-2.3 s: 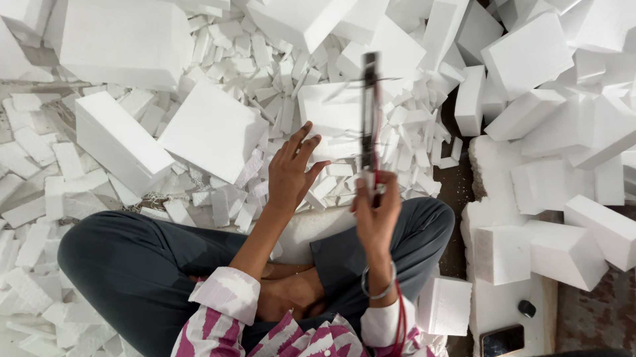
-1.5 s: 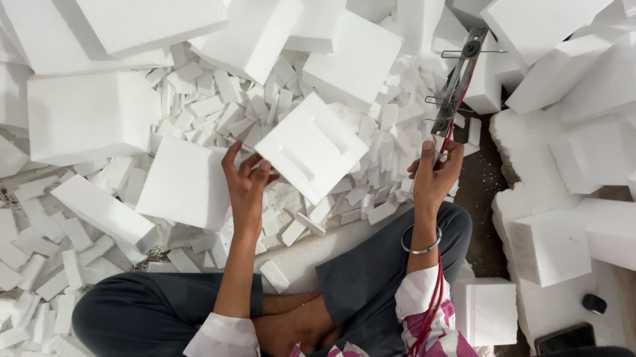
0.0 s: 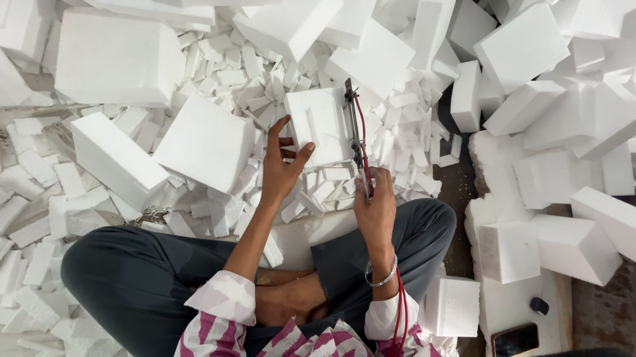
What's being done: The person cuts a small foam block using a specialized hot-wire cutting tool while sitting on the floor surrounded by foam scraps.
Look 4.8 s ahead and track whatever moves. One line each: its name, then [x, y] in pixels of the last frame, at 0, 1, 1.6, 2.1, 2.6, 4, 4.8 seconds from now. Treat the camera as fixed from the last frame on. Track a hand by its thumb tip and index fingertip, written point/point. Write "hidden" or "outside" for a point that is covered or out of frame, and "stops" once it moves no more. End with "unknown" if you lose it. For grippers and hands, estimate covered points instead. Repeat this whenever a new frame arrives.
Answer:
hot-wire cutter with red cable: [356, 134] [332, 135] [318, 134] [411, 97] [483, 86] [460, 100] [430, 108]
square white foam block: [320, 127] [327, 124] [328, 123] [324, 121] outside hidden hidden
square white foam block: [118, 159] [118, 159] [118, 159] [118, 159] [118, 159] [319, 119] [328, 131]
left hand: [311, 145]/[287, 116] [305, 146]/[289, 119] [306, 145]/[289, 119] [297, 142]/[284, 117] [23, 190]/outside [308, 142]/[273, 119] [304, 146]/[289, 130]
right hand: [359, 180]/[367, 176] [333, 185]/[343, 180] [323, 187]/[332, 182] [386, 165]/[391, 163] [442, 139]/[447, 145] [436, 140]/[437, 147] [413, 157]/[418, 161]

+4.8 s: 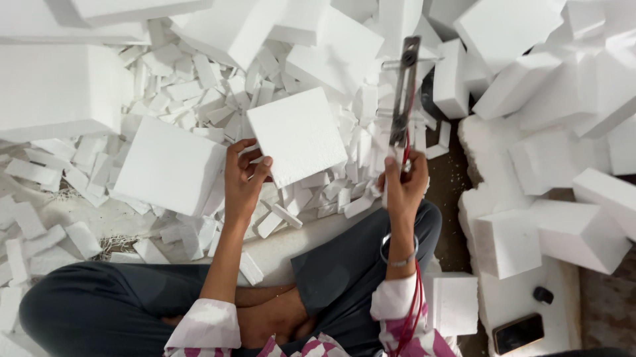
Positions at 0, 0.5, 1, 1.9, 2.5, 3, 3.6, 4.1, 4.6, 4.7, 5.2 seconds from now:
hot-wire cutter with red cable: [404, 99] [331, 131] [326, 136] [304, 139] [290, 141] [290, 143] [460, 87] [456, 84] [456, 87] [455, 84] [451, 83]
square white foam block: [296, 137] [286, 140] [284, 141] [283, 138] [287, 136] [290, 135] [304, 143] [296, 130] [296, 129] [294, 124] [303, 129]
left hand: [269, 158]/[254, 140] [271, 156]/[255, 141] [270, 157]/[258, 141] [271, 156]/[254, 136] [273, 155]/[257, 134] [275, 152]/[258, 131] [278, 163]/[264, 130] [251, 151]/[236, 127] [271, 149]/[233, 123] stops
right hand: [390, 156]/[398, 159] [343, 188]/[350, 182] [339, 186]/[348, 181] [312, 195]/[324, 190] [299, 199]/[313, 194] [304, 199]/[314, 195] [426, 132]/[435, 136] [420, 132]/[427, 138] stops

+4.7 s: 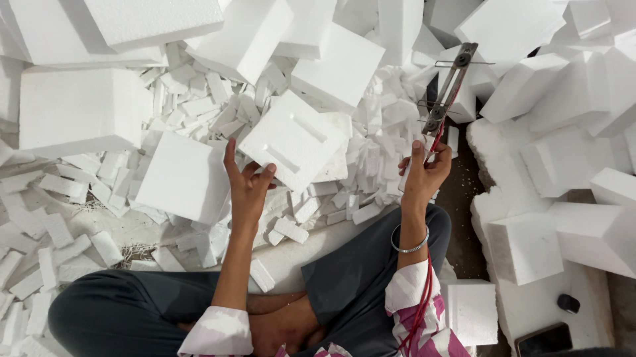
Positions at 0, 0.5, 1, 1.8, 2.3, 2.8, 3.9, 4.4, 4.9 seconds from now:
hot-wire cutter with red cable: [448, 95] [444, 94] [439, 94] [384, 134] [359, 146] [335, 148] [321, 153] [305, 157] [292, 160]
square white foam block: [292, 141] [302, 145] [308, 159] [306, 153] [303, 152] [301, 154] [300, 151] stops
left hand: [276, 166]/[234, 140] [273, 165]/[239, 141] [277, 168]/[257, 143] [285, 171]/[262, 143] stops
right hand: [418, 141]/[426, 148] [418, 141]/[426, 146] [416, 141]/[424, 144] [374, 202]/[385, 193] [372, 204]/[381, 194] [349, 203]/[358, 194] [331, 205]/[341, 198] [318, 210]/[327, 203] [303, 214]/[314, 206]

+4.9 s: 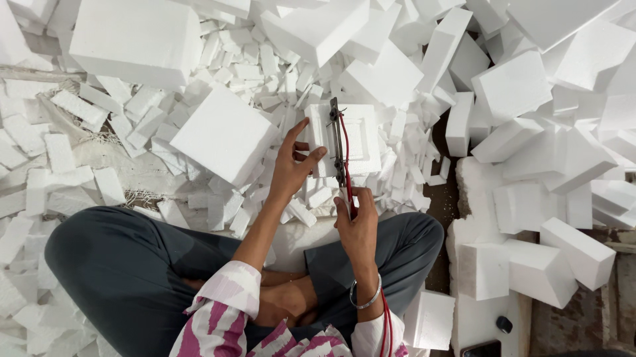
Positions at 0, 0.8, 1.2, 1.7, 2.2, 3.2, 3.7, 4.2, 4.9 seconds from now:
hot-wire cutter with red cable: [338, 147] [409, 140] [472, 137] [471, 129] [479, 133] [477, 129] [445, 133] [389, 148] [371, 149]
square white foam block: [343, 140] [338, 139] [235, 163] hidden hidden hidden hidden hidden hidden
square white foam block: [224, 134] [224, 134] [224, 134] [224, 134] [246, 161] [356, 147] [344, 137] stops
left hand: [327, 151]/[307, 120] [321, 151]/[302, 121] [222, 185]/[221, 143] [179, 142]/[132, 110] [215, 157]/[198, 141] [323, 155]/[308, 155] [319, 148]/[306, 156] [324, 151]/[308, 142] [320, 149]/[308, 141]
right hand: [335, 198]/[344, 193] [384, 195]/[389, 191] [436, 173]/[436, 176] [434, 162]/[435, 165] [435, 153]/[441, 158] [436, 157]/[437, 162] [423, 176]/[423, 182] [380, 201]/[385, 195] [363, 193]/[368, 189]

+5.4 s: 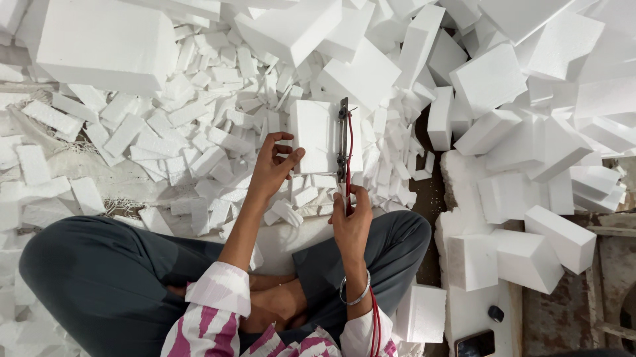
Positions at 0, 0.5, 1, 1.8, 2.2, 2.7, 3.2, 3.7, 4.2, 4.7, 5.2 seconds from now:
hot-wire cutter with red cable: [344, 145] [332, 145] [325, 142] [443, 124] [455, 137] [441, 134] [437, 133] [429, 130] [431, 131] [422, 127] [424, 130]
square white foam block: [326, 137] [327, 137] [330, 136] [332, 141] [321, 153] [335, 146] [335, 146] [335, 146] [335, 146] [326, 136] [338, 140]
small foam scrap: hidden hidden hidden hidden [346, 142] [346, 142] [346, 142] [358, 134] hidden hidden hidden
left hand: [303, 150]/[291, 139] [305, 149]/[292, 139] [307, 150]/[295, 139] [301, 148]/[287, 136] [288, 137]/[275, 124] [323, 164]/[303, 146] [346, 171]/[336, 153] [361, 176]/[361, 138] [328, 151]/[314, 119] [310, 146]/[284, 116] [314, 148]/[301, 131]
right hand: [336, 194]/[343, 190] [327, 193]/[333, 190] [321, 194]/[328, 191] [401, 177]/[408, 176] [419, 168]/[419, 175] [412, 166]/[413, 172] [410, 165]/[411, 170] [405, 165]/[406, 168] [406, 165]/[408, 169] [401, 165]/[403, 169] [402, 168]/[404, 172]

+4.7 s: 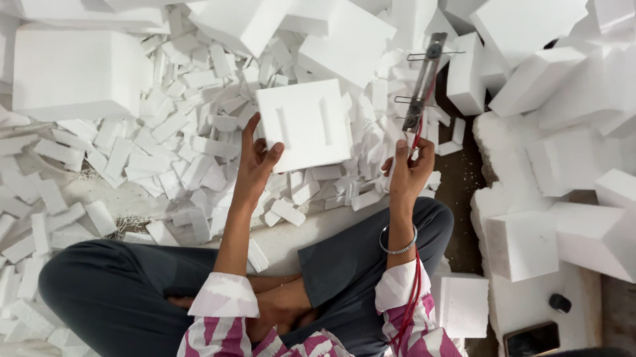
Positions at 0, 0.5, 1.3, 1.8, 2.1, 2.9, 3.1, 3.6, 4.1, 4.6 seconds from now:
hot-wire cutter with red cable: [422, 87] [423, 91] [336, 128] [331, 129] [323, 129] [299, 138] [294, 139] [289, 139] [299, 133] [468, 113]
square white foam block: [303, 126] [316, 129] [302, 131] [301, 130] [302, 129] [303, 129] [303, 129] [304, 127] [303, 128] hidden
left hand: [281, 144]/[256, 114] [287, 145]/[275, 126] [285, 146]/[265, 132] [275, 151]/[264, 131] [276, 152]/[263, 128] [277, 152]/[264, 129] [277, 152]/[264, 128] [279, 152]/[265, 127] [279, 150]/[265, 128] [196, 186]/[188, 158]
right hand: [402, 140]/[407, 144] [401, 145]/[406, 149] [344, 184]/[352, 176] [339, 183]/[348, 177] [332, 185]/[341, 181] [310, 194]/[323, 187] [307, 194]/[317, 189] [303, 196]/[314, 189] [307, 196]/[315, 189] [439, 144]/[440, 144]

